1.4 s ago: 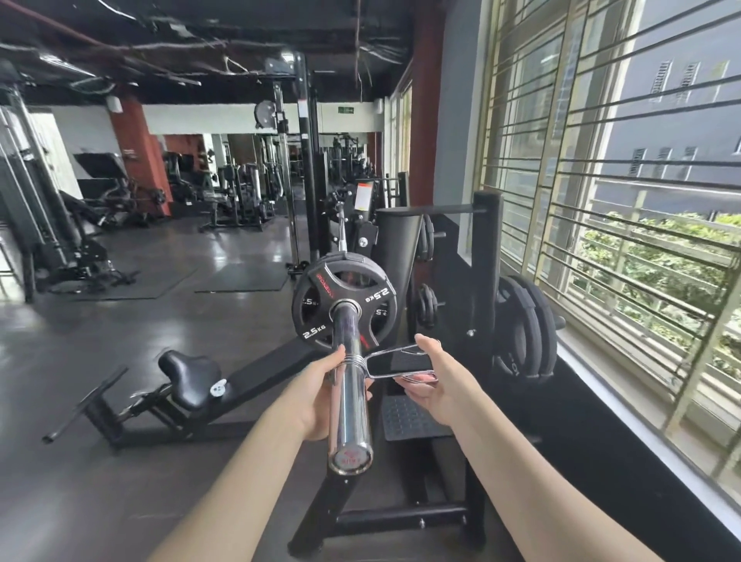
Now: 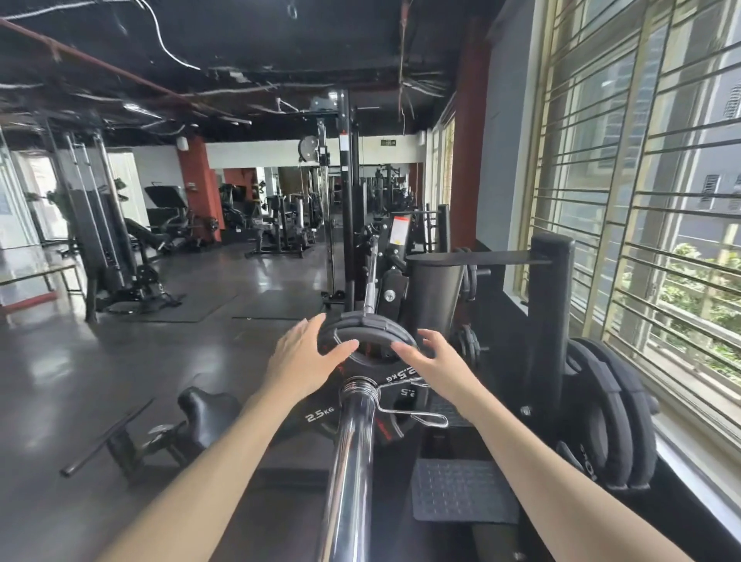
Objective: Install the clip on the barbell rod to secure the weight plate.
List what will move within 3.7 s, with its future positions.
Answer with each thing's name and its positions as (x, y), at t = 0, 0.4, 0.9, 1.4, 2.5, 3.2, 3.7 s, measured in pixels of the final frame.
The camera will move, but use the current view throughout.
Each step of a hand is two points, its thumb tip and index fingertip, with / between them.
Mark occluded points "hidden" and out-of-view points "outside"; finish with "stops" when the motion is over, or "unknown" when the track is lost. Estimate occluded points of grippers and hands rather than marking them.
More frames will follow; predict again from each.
left hand: (354, 341)/(323, 314) (340, 344)/(325, 330) (349, 339)/(330, 313) (338, 339)/(327, 310) (358, 376)/(343, 426) (366, 382)/(377, 414) (334, 340)/(323, 337)
right hand: (395, 344)/(415, 330) (387, 347)/(404, 321) (397, 357)/(412, 333) (395, 337)/(412, 336) (421, 362)/(446, 426) (428, 372)/(424, 403) (430, 358)/(449, 363)

